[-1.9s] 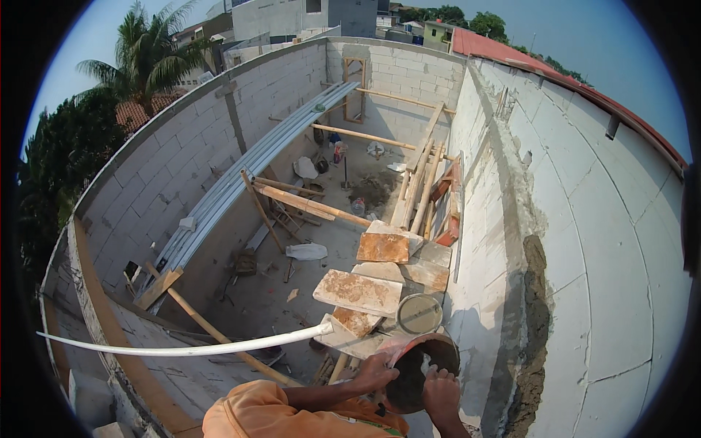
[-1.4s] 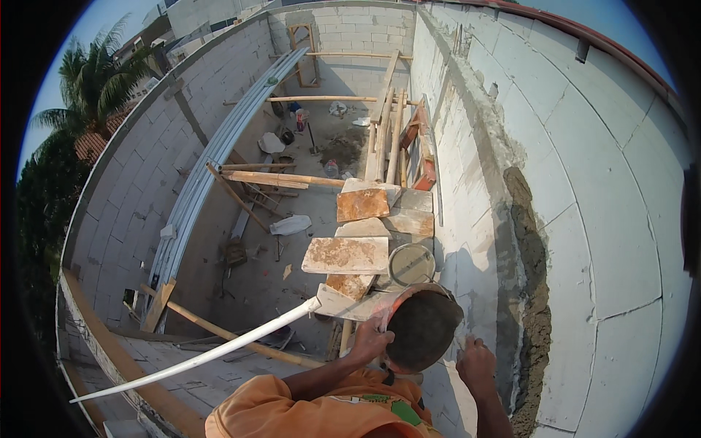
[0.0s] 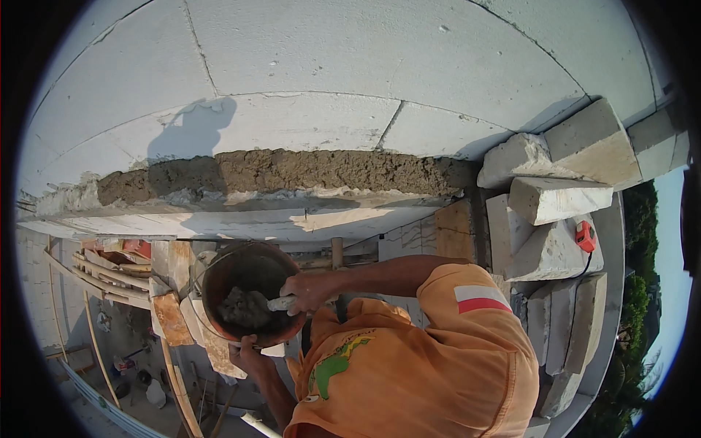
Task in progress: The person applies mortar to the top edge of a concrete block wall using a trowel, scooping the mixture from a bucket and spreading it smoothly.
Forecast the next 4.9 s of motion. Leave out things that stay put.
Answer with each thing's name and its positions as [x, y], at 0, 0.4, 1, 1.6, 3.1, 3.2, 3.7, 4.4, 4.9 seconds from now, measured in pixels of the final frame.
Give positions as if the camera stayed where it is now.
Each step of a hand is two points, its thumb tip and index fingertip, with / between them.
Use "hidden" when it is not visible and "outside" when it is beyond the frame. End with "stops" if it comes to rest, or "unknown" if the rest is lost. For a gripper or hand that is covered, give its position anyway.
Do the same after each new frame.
orange mortar bucket: [253, 293] [256, 289] [247, 302] [245, 298] [240, 306] [239, 305] [239, 293] [249, 287] [254, 284]
steel masonry trowel: [263, 307] [306, 232] [358, 154] [386, 178] [332, 187] [351, 184] [424, 186] [357, 185] [416, 191]
left hand: [251, 339]/[246, 336] [253, 332]/[246, 330] [247, 343]/[239, 339] [243, 336]/[235, 330] [242, 343]/[233, 339] [240, 342]/[232, 337] [233, 328]/[227, 326] [239, 326]/[232, 321] [243, 319]/[237, 316]
right hand: [293, 313]/[296, 307] [349, 254]/[341, 236] [390, 201]/[391, 169] [413, 204]/[414, 182] [369, 217]/[361, 191] [389, 219]/[382, 192] [442, 225]/[446, 199] [374, 224]/[377, 194] [438, 217]/[440, 199]

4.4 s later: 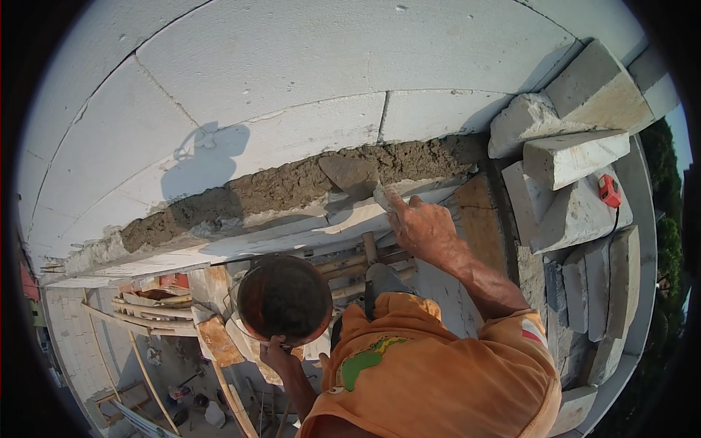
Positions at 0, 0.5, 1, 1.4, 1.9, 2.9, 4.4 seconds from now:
orange mortar bucket: [285, 300] [288, 296] [296, 281] [305, 277] [300, 285] [315, 269] [321, 265]
steel masonry trowel: [364, 183] [424, 175] [411, 198] [327, 249] [319, 299] [344, 278] [472, 157]
left hand: [281, 339]/[274, 335] [284, 331]/[278, 329] [289, 318]/[288, 321] [302, 316]/[300, 314] [294, 322]/[291, 318] [299, 311]/[293, 306] [299, 302]/[293, 297]
right hand: [388, 218]/[385, 187] [452, 197]/[450, 178] [449, 230]/[447, 204] [358, 260]/[344, 240] [347, 305]/[342, 293] [380, 299]/[376, 286] [443, 194]/[463, 179]

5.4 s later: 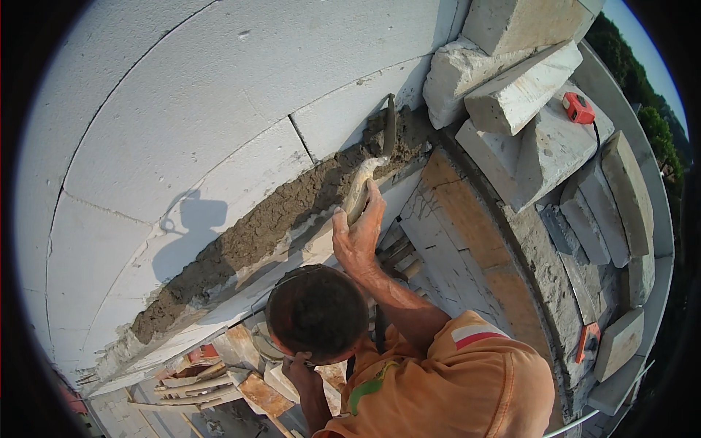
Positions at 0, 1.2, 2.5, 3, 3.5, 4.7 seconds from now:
steel masonry trowel: [383, 151] [422, 170] [420, 175] [420, 182] [412, 193] [436, 140]
left hand: [307, 354]/[299, 355] [305, 355]/[296, 349] [305, 348]/[295, 337] [307, 342]/[299, 337] [311, 348]/[303, 345] [312, 358]/[306, 359]
right hand: [340, 212]/[372, 183] [433, 205]/[442, 198] [415, 204]/[415, 212] [418, 211]/[410, 219] [416, 225]/[409, 233] [449, 193]/[459, 176]

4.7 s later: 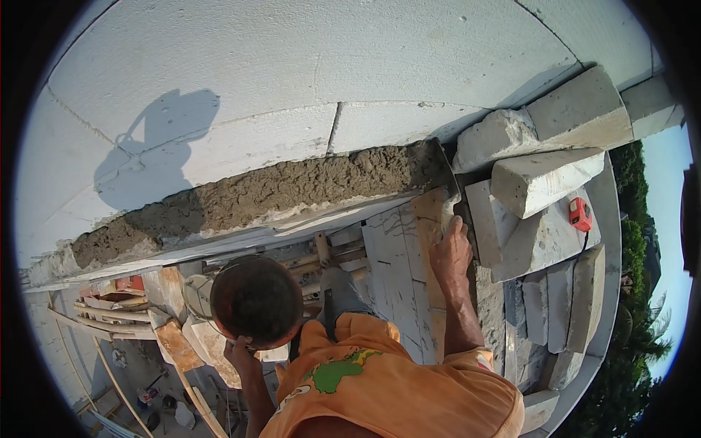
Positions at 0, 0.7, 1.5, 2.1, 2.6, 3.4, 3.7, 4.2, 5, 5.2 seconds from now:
steel masonry trowel: [449, 184] [434, 197] [435, 184] [439, 191] [438, 206] [442, 196] [436, 202] [454, 194] stops
left hand: [247, 338]/[241, 336] [241, 344]/[236, 340] [240, 337]/[234, 327] [240, 337]/[234, 328] [240, 338]/[234, 330] [234, 336]/[228, 327] [236, 339]/[230, 333] [239, 340]/[233, 336] [240, 339]/[234, 331] [241, 338]/[235, 331]
right hand: [438, 236]/[453, 225] [427, 251]/[446, 230] [439, 240]/[456, 219] [443, 245]/[459, 222] [451, 258]/[461, 229] [432, 251]/[449, 234] [431, 258]/[448, 234] [435, 245]/[457, 230] [431, 236]/[450, 224] [437, 238]/[461, 224]

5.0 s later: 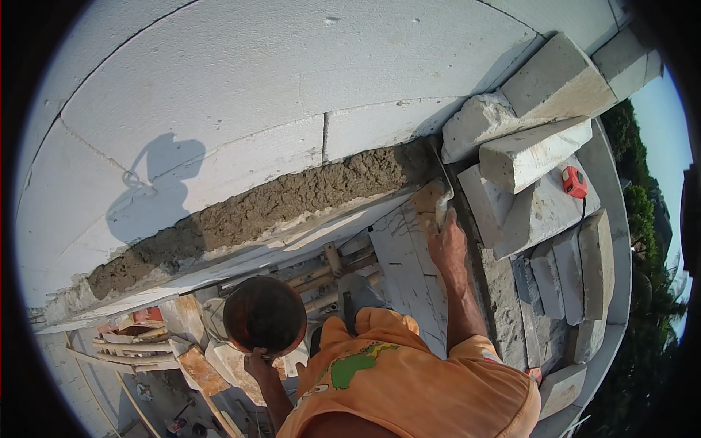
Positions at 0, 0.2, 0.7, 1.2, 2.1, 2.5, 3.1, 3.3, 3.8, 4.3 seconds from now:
steel masonry trowel: [445, 183] [448, 180] [448, 185] [444, 180] [372, 207] [344, 193] [365, 168] [359, 165] [317, 271] [282, 298]
left hand: [262, 351]/[255, 344] [263, 350]/[257, 344] [263, 347]/[260, 346] [266, 345]/[264, 346] [264, 350]/[260, 352] [262, 352]/[256, 349] [268, 358]/[260, 351] [268, 355]/[261, 350] [268, 343]/[266, 344] [275, 339]/[271, 338]
right hand: [433, 227]/[451, 213] [440, 228]/[461, 212] [436, 222]/[457, 208] [426, 234]/[448, 216] [396, 251]/[402, 234] [394, 191]/[385, 174] [399, 171]/[395, 156] [400, 175]/[399, 157] [363, 276]/[357, 257] [308, 293]/[301, 286]

